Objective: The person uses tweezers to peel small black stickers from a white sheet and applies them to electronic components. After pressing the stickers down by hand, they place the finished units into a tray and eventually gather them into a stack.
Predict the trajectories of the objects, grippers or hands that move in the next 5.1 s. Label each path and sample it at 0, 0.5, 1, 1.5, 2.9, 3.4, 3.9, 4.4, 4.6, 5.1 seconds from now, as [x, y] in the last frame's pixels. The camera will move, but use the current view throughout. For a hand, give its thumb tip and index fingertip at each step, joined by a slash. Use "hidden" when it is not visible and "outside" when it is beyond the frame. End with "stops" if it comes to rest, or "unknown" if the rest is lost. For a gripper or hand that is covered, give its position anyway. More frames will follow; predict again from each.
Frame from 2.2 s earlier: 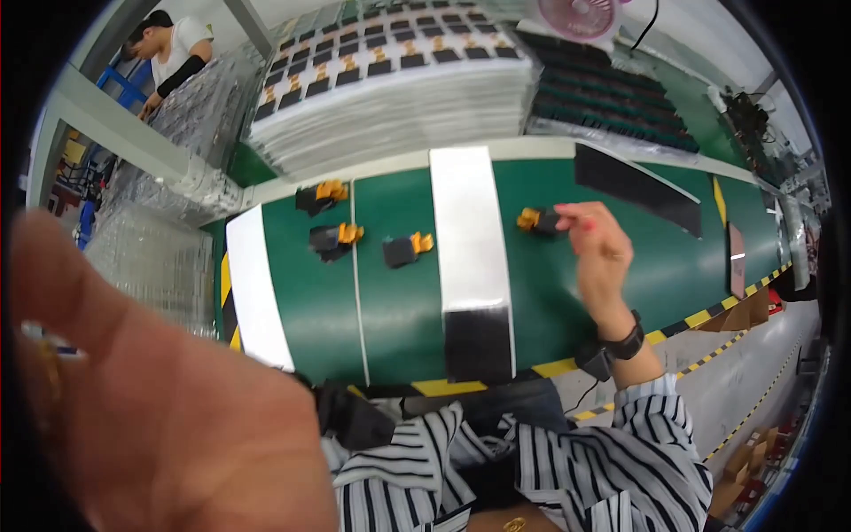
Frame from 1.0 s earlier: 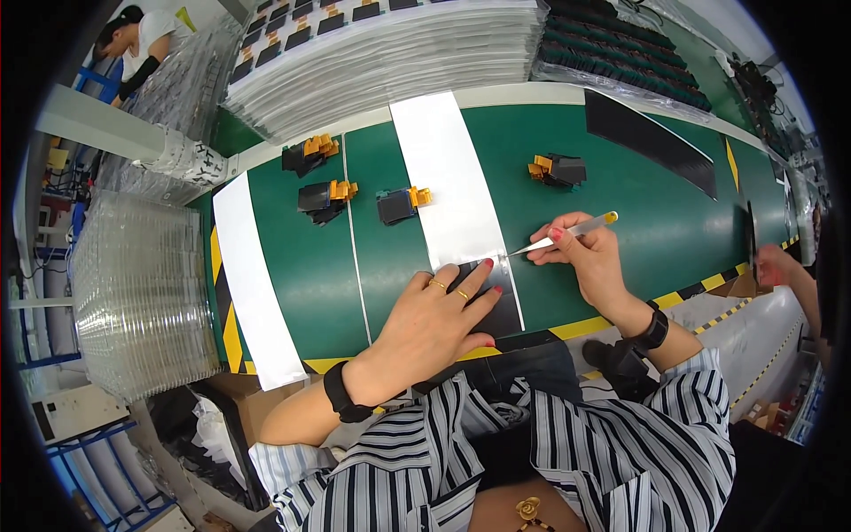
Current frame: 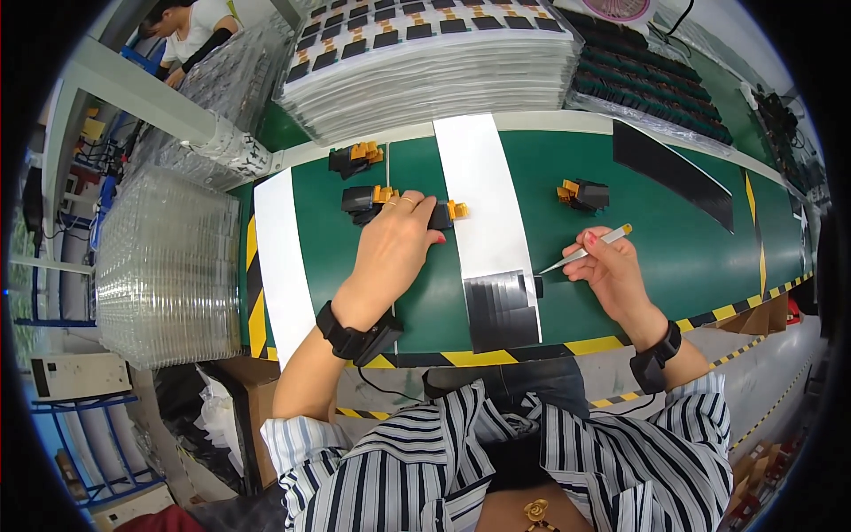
metal tweezers with yellow end: [588, 249] [609, 199] [607, 224] [594, 209] hidden [650, 226] [571, 245] [565, 247] [587, 245] [641, 240]
black component with orange flex cable: [439, 214] [495, 203] [491, 199] [499, 209] [508, 222] [506, 217] [524, 228] [525, 226] [534, 226] [589, 193]
small black sticker strip: [539, 286] [537, 233] [537, 257] [523, 239] [524, 225] [518, 214] [526, 223] hidden hidden hidden
left hand: [437, 238]/[432, 198] [499, 237]/[498, 201] [494, 209]/[498, 187] [494, 213]/[495, 189] [506, 229]/[505, 209] [502, 225]/[498, 214] [516, 235]/[504, 230] [506, 232]/[506, 220] [519, 242]/[521, 222] [504, 290]/[508, 264]
right hand: [592, 235]/[579, 237] [619, 187]/[604, 183] [620, 211]/[610, 204] [602, 196]/[602, 191] unknown

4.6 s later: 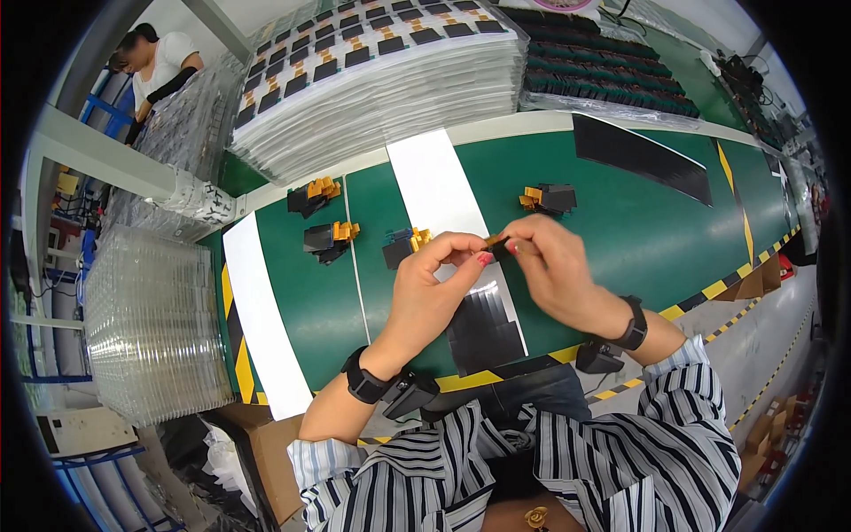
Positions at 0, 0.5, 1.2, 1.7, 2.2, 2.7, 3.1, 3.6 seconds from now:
metal tweezers with yellow end: [554, 256] [610, 242] [555, 264] [560, 262] [553, 256] [559, 240] [565, 230] [558, 220]
black component with orange flex cable: [496, 246] [549, 202] [549, 202] [549, 202] [549, 202] [549, 202] [549, 202] hidden
black component with orange flex cable: hidden [398, 256] [398, 256] [398, 256] [404, 253] [403, 256] [444, 222] [464, 241]
small black sticker strip: hidden hidden [501, 307] [507, 305] [491, 305] [497, 298] [489, 265] [484, 249]
left hand: [484, 264]/[483, 243] [477, 313]/[477, 286] [476, 344]/[478, 312] [460, 325]/[464, 295] [410, 269]/[406, 237] [416, 264]/[410, 227] [445, 224]/[447, 203] [463, 241]/[466, 223]
right hand: [524, 233]/[519, 227] [594, 220]/[584, 227] [545, 257]/[535, 263] [565, 239]/[550, 247] [550, 237]/[536, 250] [558, 224]/[547, 225] [577, 219]/[582, 208] [568, 210]/[572, 202]

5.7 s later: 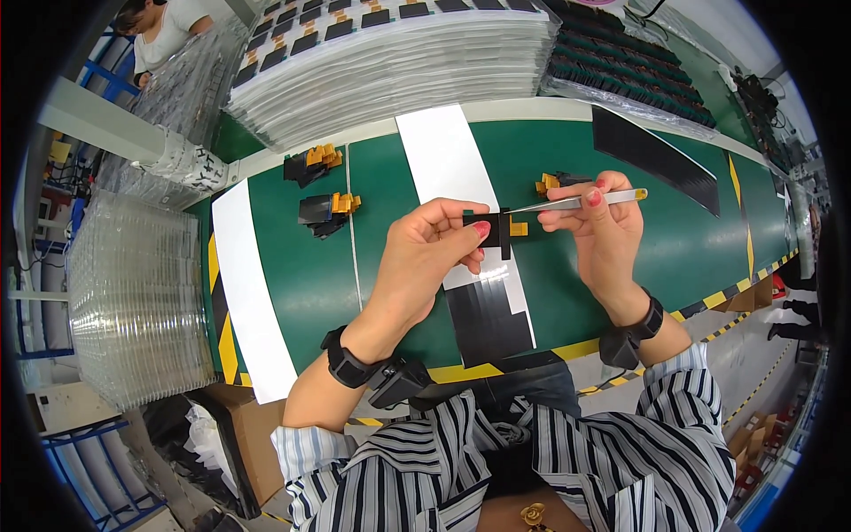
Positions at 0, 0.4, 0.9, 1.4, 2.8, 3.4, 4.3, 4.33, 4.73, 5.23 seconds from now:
metal tweezers with yellow end: [578, 202] [594, 199] [569, 255] [569, 262] [562, 264] [570, 252] [587, 228] [586, 230] [579, 219] [579, 208]
black component with orange flex cable: [485, 230] [492, 236] [505, 234] [511, 236] [573, 188] stops
black component with orange flex cable: hidden hidden hidden hidden [411, 261] [414, 252] [463, 208] [466, 210] [475, 221] [483, 231]
small black sticker strip: hidden hidden hidden hidden [500, 293] [501, 278] [502, 246] [502, 246] [501, 241] [503, 235]
left hand: [484, 227]/[488, 211] [484, 228]/[487, 216] [495, 237]/[483, 232] [497, 244]/[495, 234] [476, 341]/[483, 307] [404, 265]/[404, 233] [459, 211]/[466, 194] [459, 211]/[468, 194] [470, 218]/[475, 203] [480, 227]/[482, 211]
right hand: [598, 187]/[593, 184] [619, 191]/[614, 178] [532, 236]/[533, 221] [531, 243]/[531, 231] [553, 257]/[547, 259] unknown

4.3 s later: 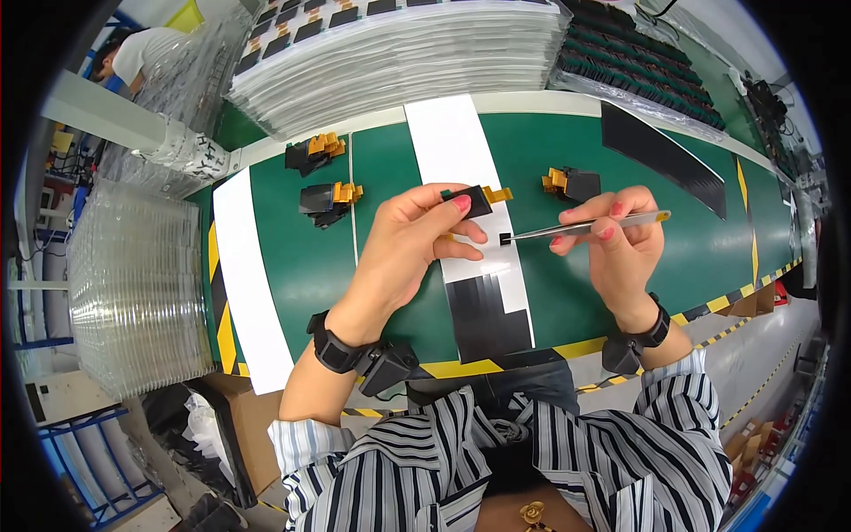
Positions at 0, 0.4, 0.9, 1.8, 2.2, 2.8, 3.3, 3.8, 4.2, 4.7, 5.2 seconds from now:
metal tweezers with yellow end: [592, 226] [584, 214] [585, 204] [575, 259] [575, 254] [570, 273] [567, 251] [580, 267] [591, 281] [568, 257] [573, 257]
black component with orange flex cable: [469, 202] [479, 213] [486, 223] [499, 221] [510, 237] [510, 242] [506, 236] [580, 184] stops
small black sticker strip: [505, 239] [504, 235] [506, 228] [503, 210] [513, 228] hidden hidden hidden hidden hidden hidden
left hand: [462, 203]/[472, 186] [473, 210]/[479, 195] [483, 219]/[485, 204] [487, 225]/[476, 224] [499, 241]/[487, 232] [507, 254]/[502, 239] [502, 251]/[504, 238] [500, 254]/[509, 231] [476, 344]/[484, 311] [472, 340]/[482, 306] [408, 262]/[400, 238]
right hand: [606, 218]/[611, 207] [601, 205]/[604, 196] [601, 194]/[601, 186] [537, 236]/[532, 219] [533, 241]/[529, 231] [530, 244]/[532, 238] [526, 243]/[525, 233] [617, 164]/[608, 160] [590, 263]/[575, 278] [571, 238]/[558, 241] [578, 240]/[563, 241]

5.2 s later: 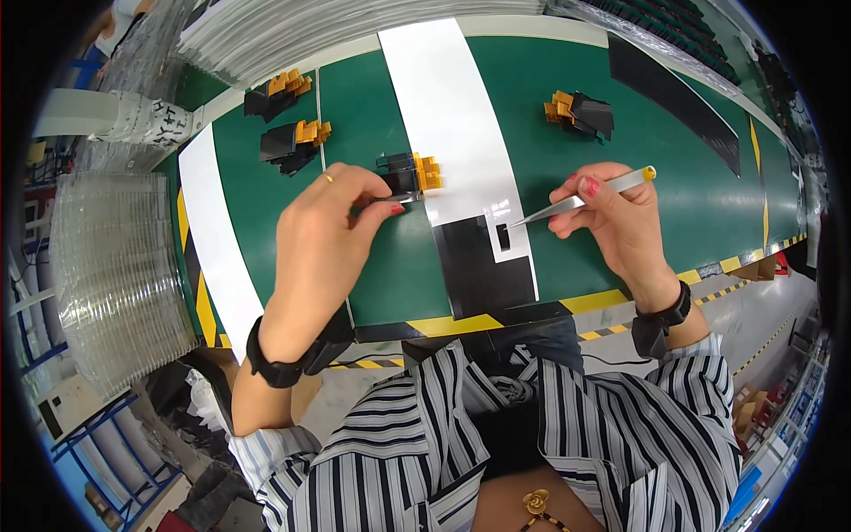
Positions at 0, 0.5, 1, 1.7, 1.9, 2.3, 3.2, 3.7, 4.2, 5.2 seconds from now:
metal tweezers with yellow end: [585, 198] [612, 160] [603, 145] [596, 135] [642, 194] [580, 191] [577, 201] [573, 174] [620, 103] [559, 213]
black component with orange flex cable: [395, 199] [456, 131] [473, 160] [481, 173] [476, 146] [494, 161] [502, 173] [504, 179] [586, 123] hidden
small black sticker strip: [503, 237] [503, 187] [498, 175] [503, 177] [489, 132] [496, 149] hidden hidden hidden hidden
stack of black components with orange cables: [581, 116] [581, 116] [581, 116] [581, 116] [581, 116] [581, 116] [581, 116] [581, 116] [583, 124] [562, 193]
left hand: [387, 206]/[376, 178] [447, 134]/[448, 119] [465, 158]/[467, 145] [468, 172]/[473, 161] [464, 160]/[457, 151] [484, 173]/[470, 166] [482, 173]/[474, 164] [487, 176]/[486, 170] [459, 160]/[467, 133] [529, 212]/[556, 174]
right hand: [591, 179]/[573, 179] [635, 150]/[637, 132] [624, 134]/[626, 128] [613, 126]/[613, 110] [597, 165]/[595, 141] [534, 167]/[529, 153] [524, 181]/[521, 172] [529, 171]/[521, 176] [604, 113]/[610, 86] [559, 222]/[571, 186]

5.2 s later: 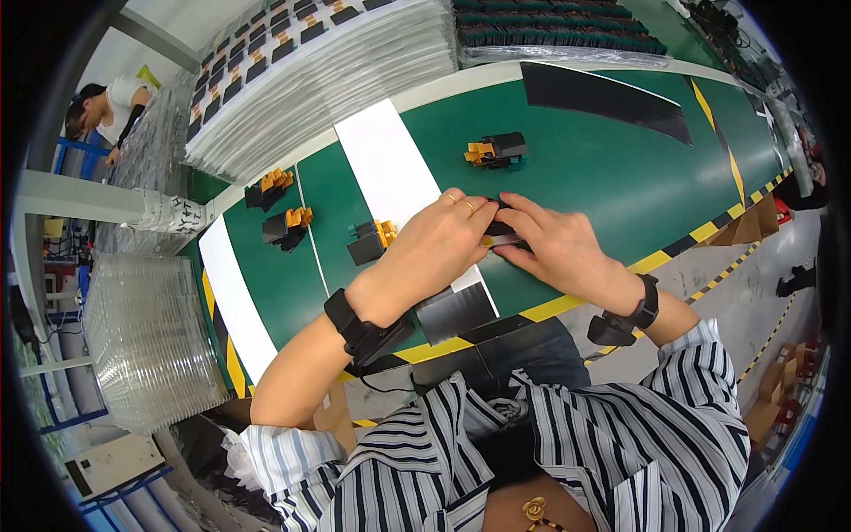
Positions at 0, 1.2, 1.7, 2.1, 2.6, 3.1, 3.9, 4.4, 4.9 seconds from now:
metal tweezers with yellow end: [505, 239] [516, 165] [518, 140] [517, 146] [598, 200] [583, 131] [583, 158] hidden hidden
stack of black components with orange cables: [503, 222] [494, 184] [499, 145] [505, 149] [512, 141] [552, 164] [559, 170] [551, 172] [564, 169]
left hand: [480, 246]/[492, 208] [504, 211]/[496, 177] [492, 155]/[491, 120] [496, 164]/[498, 120] [436, 306]/[433, 283] [482, 192]/[479, 130] [543, 255]/[549, 210] [554, 273]/[564, 234] [542, 239]/[534, 194]
right hand: [510, 247]/[508, 214] [517, 191]/[514, 173] [515, 163]/[514, 129] [515, 171]/[515, 133] [582, 190]/[573, 181] [580, 146]/[571, 127] [597, 175]/[581, 158] [576, 191]/[552, 169] [608, 184]/[585, 160]

